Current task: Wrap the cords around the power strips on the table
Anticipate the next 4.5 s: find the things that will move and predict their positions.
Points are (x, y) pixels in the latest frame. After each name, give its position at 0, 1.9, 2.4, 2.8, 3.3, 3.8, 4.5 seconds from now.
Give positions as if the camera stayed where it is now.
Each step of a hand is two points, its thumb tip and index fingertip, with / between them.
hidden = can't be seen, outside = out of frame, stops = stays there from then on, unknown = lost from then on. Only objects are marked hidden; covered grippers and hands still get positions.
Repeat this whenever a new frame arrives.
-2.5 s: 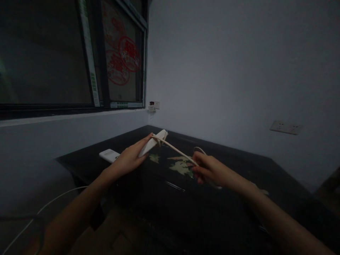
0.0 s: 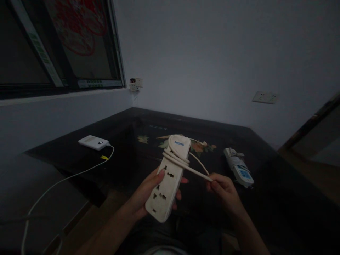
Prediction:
white Philips power strip with cord: (169, 177) (187, 224) (178, 195) (166, 173) (160, 158) (165, 163) (172, 164)
left hand: (165, 169)/(177, 168) (175, 221)/(192, 224) (179, 201)/(179, 193) (166, 177)/(166, 164) (157, 170)/(155, 151) (156, 176)/(161, 155) (169, 179)/(165, 155)
right hand: (209, 180)/(206, 191) (184, 172)/(189, 170) (185, 159)/(191, 155) (183, 163)/(186, 164) (178, 175)/(176, 182) (178, 186)/(172, 169) (183, 182)/(178, 188)

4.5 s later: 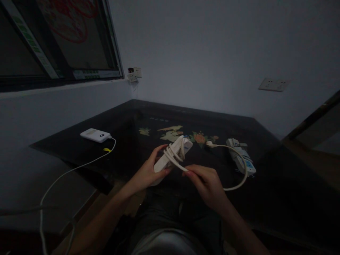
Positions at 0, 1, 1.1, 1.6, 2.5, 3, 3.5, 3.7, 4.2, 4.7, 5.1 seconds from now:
white Philips power strip with cord: (173, 154) (174, 167) (175, 167) (175, 169) (177, 165) (176, 168) (176, 169) (175, 168) (175, 170) (170, 168) (163, 162)
left hand: (170, 170)/(166, 146) (176, 170)/(169, 155) (176, 170)/(170, 156) (175, 172)/(167, 153) (176, 174)/(166, 153) (176, 171)/(168, 155) (177, 174)/(170, 161) (176, 172)/(171, 161) (175, 171)/(173, 161) (170, 170)/(179, 164) (157, 171)/(171, 163)
right hand: (185, 172)/(180, 178) (186, 172)/(184, 179) (187, 171)/(184, 178) (188, 171)/(181, 173) (190, 171)/(183, 173) (191, 165)/(191, 175) (190, 161)/(186, 169) (188, 166)/(185, 175) (187, 171)/(183, 177) (193, 166)/(194, 178) (198, 164)/(195, 173)

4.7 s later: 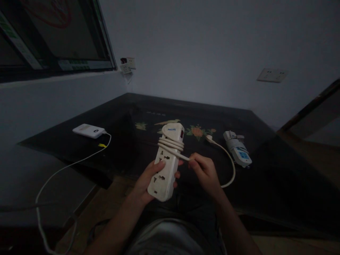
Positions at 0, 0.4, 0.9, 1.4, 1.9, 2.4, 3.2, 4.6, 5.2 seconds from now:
white Philips power strip with cord: (167, 161) (160, 156) (160, 159) (157, 157) (159, 159) (184, 192) (164, 143) (160, 114) (174, 119)
left hand: (167, 163)/(176, 157) (152, 165)/(167, 156) (150, 163)/(166, 160) (144, 160)/(165, 163) (145, 166)/(162, 155) (153, 198)/(180, 191) (158, 155)/(160, 145) (154, 123)/(158, 114) (161, 126)/(174, 121)
right hand: (190, 159)/(191, 170) (195, 157)/(193, 165) (214, 152)/(211, 161) (206, 158)/(202, 167) (206, 155)/(203, 165) (179, 161)/(185, 158) (164, 126)/(169, 133) (181, 128)/(186, 137) (196, 126)/(189, 129)

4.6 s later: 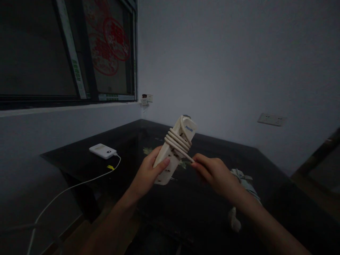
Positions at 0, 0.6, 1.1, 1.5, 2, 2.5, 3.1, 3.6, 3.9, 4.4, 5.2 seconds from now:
white Philips power strip with cord: (175, 149) (188, 157) (177, 160) (178, 168) (183, 178) (215, 239) (188, 173) (188, 165) (184, 167) (184, 166) (180, 174)
left hand: (170, 158)/(172, 149) (179, 164)/(187, 159) (170, 159)/(184, 161) (170, 165)/(183, 173) (172, 173)/(185, 191) (187, 226)/(201, 231) (182, 183)/(182, 170) (181, 177)/(179, 160) (179, 174)/(177, 157) (177, 172)/(176, 157) (176, 176)/(176, 167)
right hand: (192, 164)/(195, 173) (205, 166)/(199, 167) (214, 189)/(212, 201) (220, 195)/(214, 201) (208, 196)/(204, 199) (200, 185)/(215, 181) (203, 172)/(202, 177) (205, 188)/(202, 191) (196, 195)/(191, 206) (205, 234)/(198, 240) (238, 215)/(223, 208)

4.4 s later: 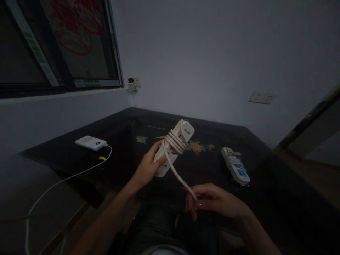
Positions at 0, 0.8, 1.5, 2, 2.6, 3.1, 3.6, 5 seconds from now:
white Philips power strip with cord: (174, 148) (170, 157) (167, 158) (170, 162) (208, 226) (196, 212) (190, 189) (187, 168)
left hand: (167, 155)/(166, 140) (167, 159)/(168, 151) (160, 157)/(171, 159) (163, 160)/(174, 167) (188, 227)/(200, 207) (186, 217)/(187, 197) (181, 195)/(183, 176) (182, 181)/(177, 163)
right hand: (194, 206)/(189, 211) (224, 186)/(212, 182) (223, 176)/(212, 171) (205, 179)/(197, 171) (192, 173)/(184, 165) (195, 183)/(194, 185) (190, 193)/(176, 180) (196, 171)/(191, 167)

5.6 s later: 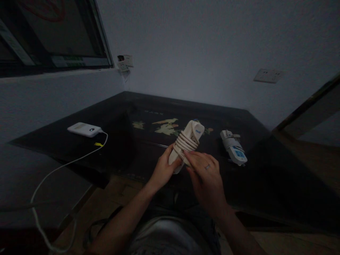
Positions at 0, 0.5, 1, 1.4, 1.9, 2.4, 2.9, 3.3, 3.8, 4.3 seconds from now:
white Philips power strip with cord: (186, 145) (181, 150) (185, 154) (187, 158) (183, 160) (171, 175) (179, 171) (184, 191) (181, 181) (174, 174)
left hand: (183, 157)/(180, 144) (189, 170)/(180, 147) (185, 170)/(179, 146) (191, 172)/(183, 151) (181, 177)/(188, 158) (189, 185)/(180, 157) (173, 189)/(176, 155) (175, 179)/(181, 161) (175, 168)/(183, 163) (169, 169)/(183, 169)
right hand: (191, 166)/(182, 153) (192, 176)/(185, 170) (203, 166)/(193, 158) (195, 172)/(190, 164) (196, 183)/(190, 179) (202, 176)/(196, 175) (197, 172)/(199, 165) (198, 171)/(196, 170) (198, 167)/(204, 159) (199, 173)/(204, 165)

